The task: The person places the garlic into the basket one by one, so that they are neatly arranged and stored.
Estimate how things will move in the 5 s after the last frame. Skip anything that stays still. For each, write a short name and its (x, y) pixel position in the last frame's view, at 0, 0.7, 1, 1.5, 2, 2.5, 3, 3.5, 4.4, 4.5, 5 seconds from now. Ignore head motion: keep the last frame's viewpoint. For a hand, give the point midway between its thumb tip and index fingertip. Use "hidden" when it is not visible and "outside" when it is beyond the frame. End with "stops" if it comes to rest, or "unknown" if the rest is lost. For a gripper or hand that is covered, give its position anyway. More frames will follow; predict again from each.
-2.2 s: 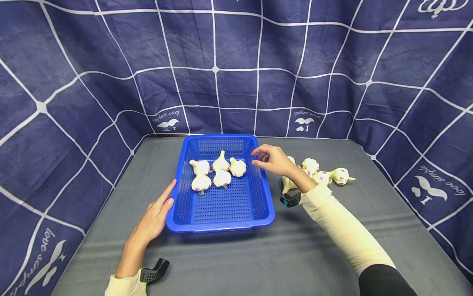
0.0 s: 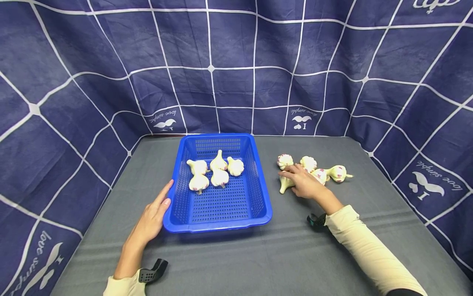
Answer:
yellowish white garlic bulb: (287, 181) (288, 180) (287, 178) (286, 175) (285, 170) (279, 165) (267, 162) (256, 166) (237, 169) (235, 168) (226, 171)
right hand: (285, 182) (285, 182) (284, 181) (285, 177) (284, 172) (276, 165) (265, 162) (253, 166) (235, 170) (233, 168) (225, 170)

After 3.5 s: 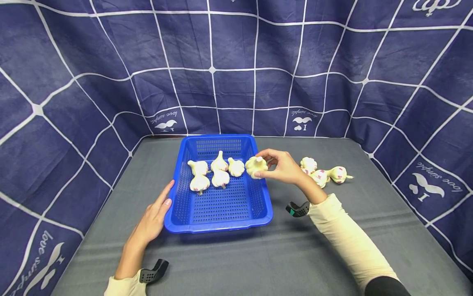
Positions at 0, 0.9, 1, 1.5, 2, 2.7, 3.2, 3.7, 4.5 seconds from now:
yellowish white garlic bulb: (256, 167) (238, 170) (236, 169) (228, 172) (234, 176) (236, 182) stops
right hand: (254, 167) (236, 171) (234, 169) (226, 171) (232, 177) (235, 183) (234, 179) stops

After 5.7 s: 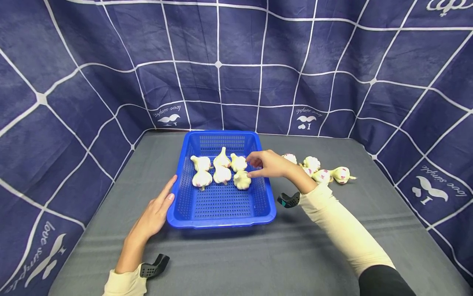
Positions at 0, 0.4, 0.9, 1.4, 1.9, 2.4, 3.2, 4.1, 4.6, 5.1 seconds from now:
right hand: (244, 170) (257, 168) (274, 166) (293, 164) (304, 166) (307, 171) (306, 173) (302, 174) (300, 175) (294, 175)

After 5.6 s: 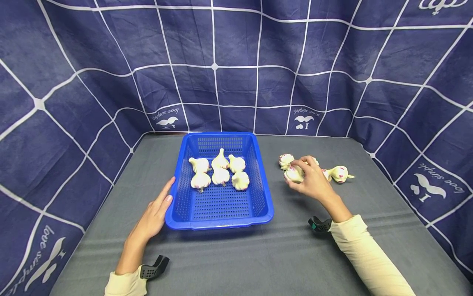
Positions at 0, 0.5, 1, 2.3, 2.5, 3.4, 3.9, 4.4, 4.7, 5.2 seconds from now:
purple-streaked white garlic bulb: (294, 174) (290, 172) (285, 170) (268, 167) (265, 167) (249, 167) (239, 168) (223, 164) (216, 162) (201, 175)
right hand: (289, 175) (286, 174) (279, 172) (262, 167) (260, 168) (242, 168) (232, 170) (219, 165) (211, 163) (196, 176)

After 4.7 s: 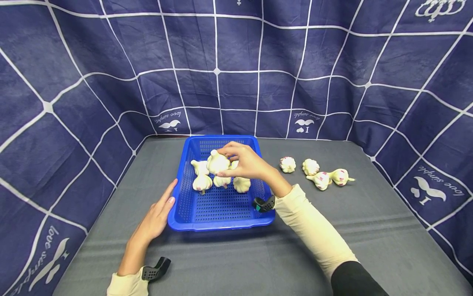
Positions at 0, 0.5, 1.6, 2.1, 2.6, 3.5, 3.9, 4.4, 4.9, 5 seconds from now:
purple-streaked white garlic bulb: (218, 164) (203, 176) (200, 195) stops
right hand: (213, 164) (199, 178) (199, 197) (199, 198) (201, 196) (203, 189) (212, 172) (234, 153) (256, 147) (259, 147)

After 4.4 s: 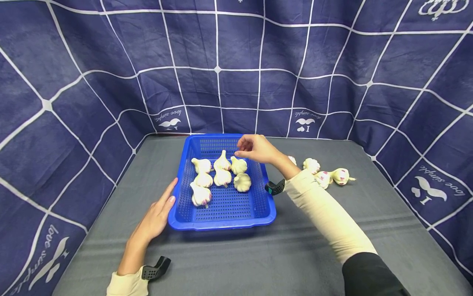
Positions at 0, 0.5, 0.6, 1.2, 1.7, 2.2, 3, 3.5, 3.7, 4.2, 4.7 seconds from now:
purple-spotted white garlic bulb: (291, 160) (291, 160) (291, 160) (291, 160) (291, 160) (287, 163) (285, 160) (283, 157) (283, 155) (281, 154) (279, 153)
right hand: (235, 152) (257, 146) (260, 147) (278, 149) (282, 155) (283, 160) (280, 160) (278, 157) (278, 157) (275, 157) (272, 157)

